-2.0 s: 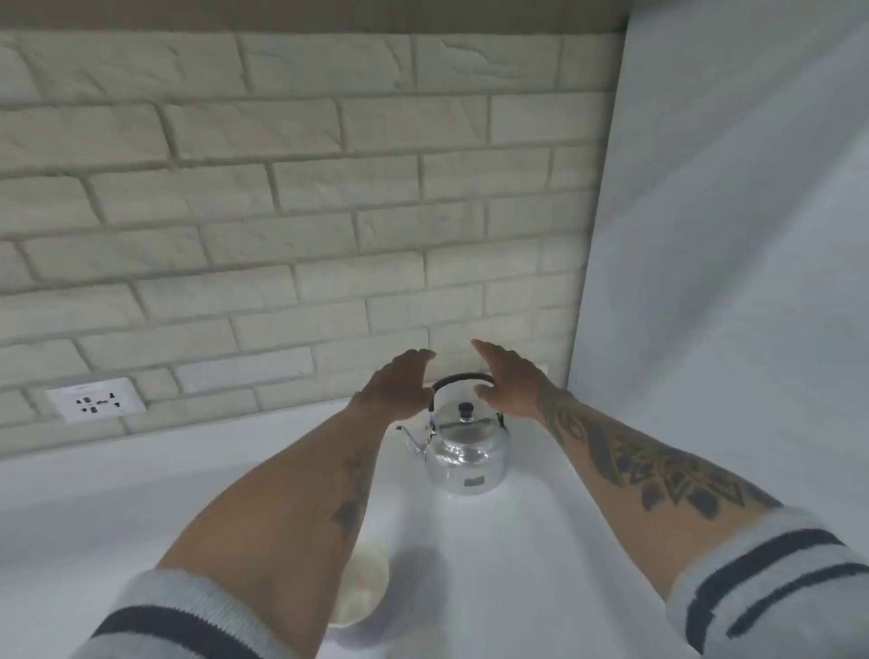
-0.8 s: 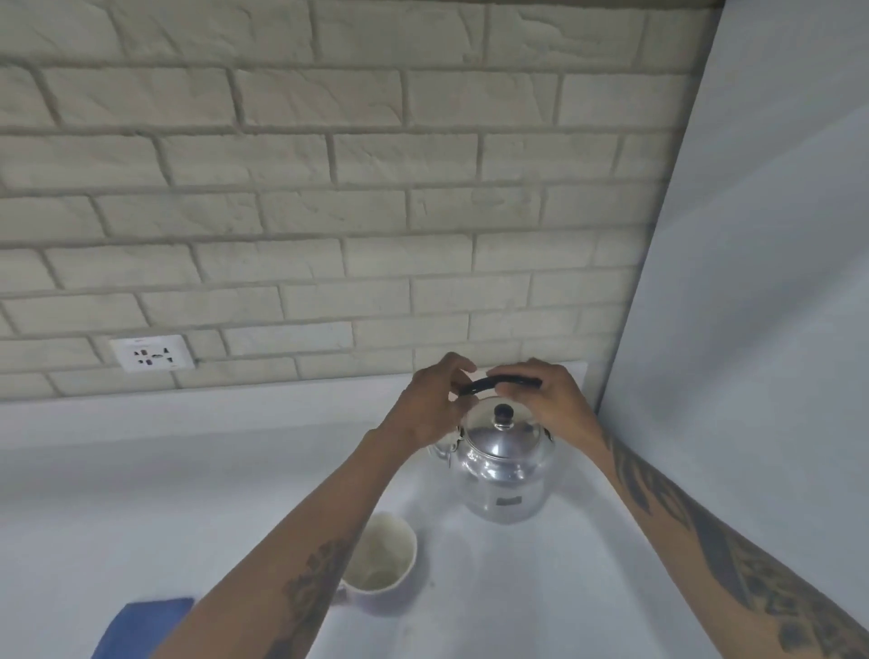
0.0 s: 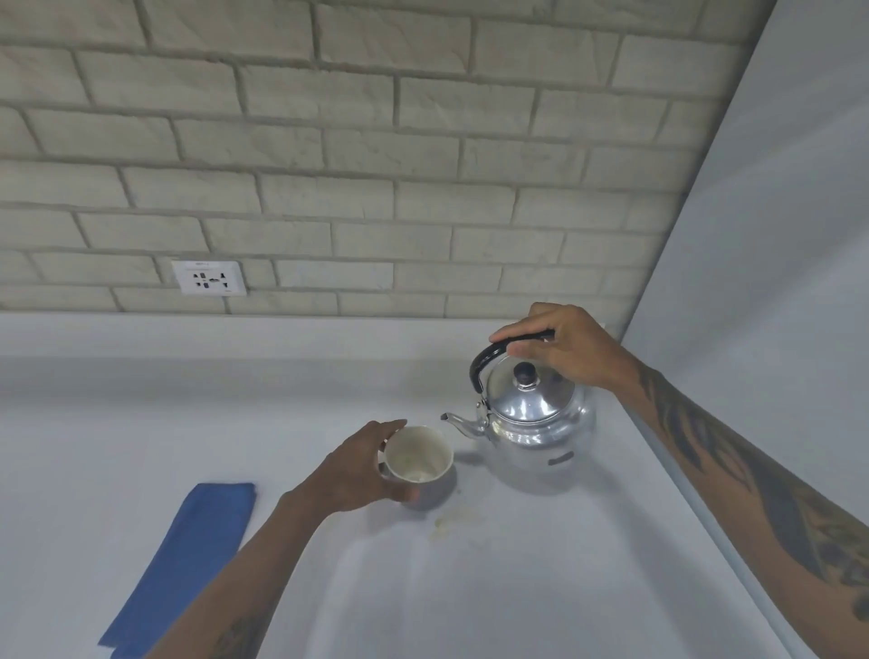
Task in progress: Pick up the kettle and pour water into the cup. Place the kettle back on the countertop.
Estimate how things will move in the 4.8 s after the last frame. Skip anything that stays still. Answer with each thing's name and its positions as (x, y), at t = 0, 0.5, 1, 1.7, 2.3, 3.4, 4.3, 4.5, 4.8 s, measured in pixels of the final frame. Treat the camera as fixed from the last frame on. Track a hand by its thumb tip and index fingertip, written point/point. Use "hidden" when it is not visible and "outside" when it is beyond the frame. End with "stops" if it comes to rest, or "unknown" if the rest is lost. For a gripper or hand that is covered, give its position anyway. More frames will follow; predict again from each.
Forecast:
silver kettle with black handle: (534, 420) (541, 411) (551, 401) (551, 393) (554, 388) (551, 393) (537, 414) (534, 393) (546, 370)
left hand: (420, 498)/(407, 424) (420, 492)/(410, 425) (419, 491)/(410, 425) (419, 491)/(409, 424) (420, 492)/(411, 424) (419, 495)/(411, 427) (472, 370)/(465, 316) (529, 316)/(526, 283) (543, 290)/(536, 284)
right hand: (505, 346)/(492, 332) (482, 355)/(466, 349) (479, 349)/(462, 346) (473, 347)/(457, 343) (472, 344)/(457, 342) (485, 334)/(470, 329) (538, 318)/(526, 306) (545, 298)/(537, 292) (564, 281)/(562, 278)

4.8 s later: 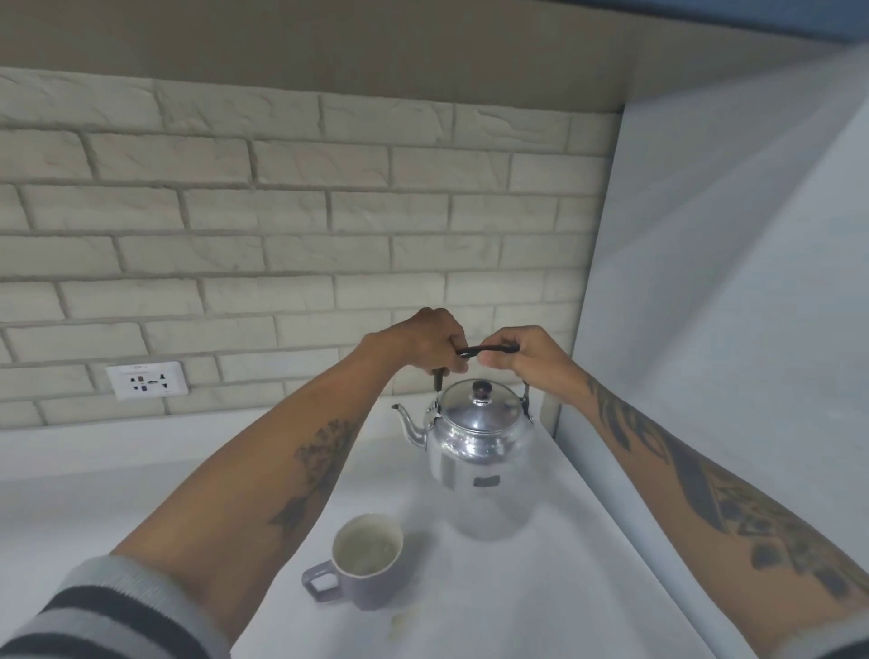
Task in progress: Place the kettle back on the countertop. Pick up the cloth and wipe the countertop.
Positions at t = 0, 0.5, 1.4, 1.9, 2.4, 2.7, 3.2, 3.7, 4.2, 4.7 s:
left hand: (465, 369)/(459, 363) (476, 384)/(474, 381) (467, 397)/(471, 396) (428, 406)/(418, 365) (339, 487)/(336, 437) (200, 600)/(199, 544) outside outside outside outside
right hand: (483, 358)/(482, 355) (493, 381)/(489, 376) (487, 398)/(478, 393) (455, 389)/(459, 360) (371, 452)/(379, 420) (221, 547)/(231, 509) outside/(158, 647) (148, 641)/(140, 638) (217, 586)/(214, 582) (490, 598)/(473, 573)

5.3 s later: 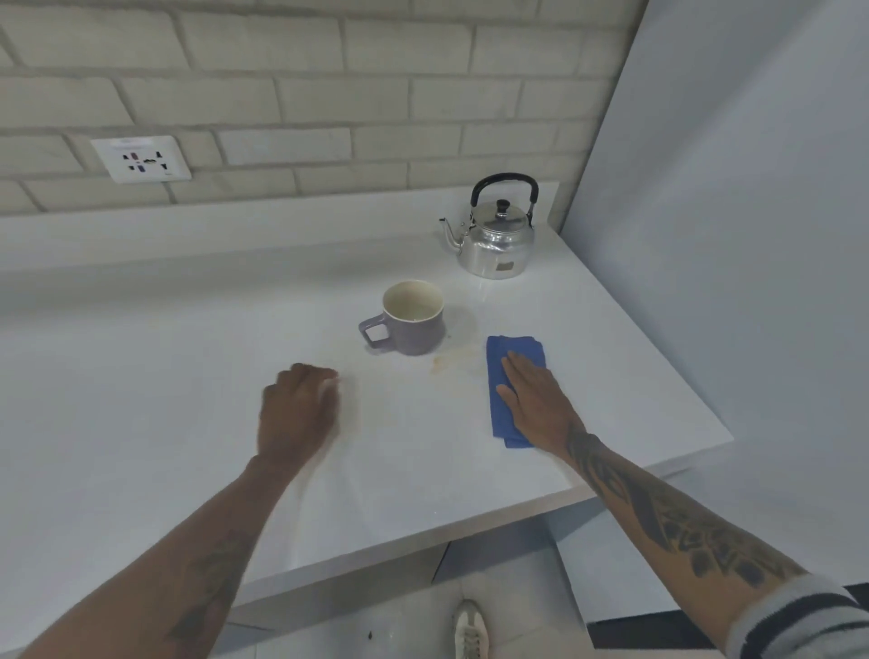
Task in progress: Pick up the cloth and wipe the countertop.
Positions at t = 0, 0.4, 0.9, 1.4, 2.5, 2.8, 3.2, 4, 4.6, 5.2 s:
folded blue cloth: (513, 389) (463, 371) (518, 371) (422, 440) (472, 366) (468, 403) (471, 407) (483, 412) (448, 370) (278, 416)
left hand: (327, 393)/(331, 383) (299, 410)/(298, 392) (296, 409)/(298, 390) (294, 409)/(297, 390) (299, 409)/(300, 388) (298, 412)/(298, 389) (309, 420)/(310, 405) (491, 438)/(448, 428) (473, 426)/(455, 430) (283, 467)/(233, 458)
right hand: (503, 387)/(510, 361) (451, 372)/(462, 346) (507, 366)/(515, 345) (409, 440)/(413, 411) (461, 360)/(464, 334) (463, 407)/(458, 368) (456, 408)/(460, 371) (477, 366)/(474, 355) (454, 316)/(439, 318) (282, 340)/(262, 344)

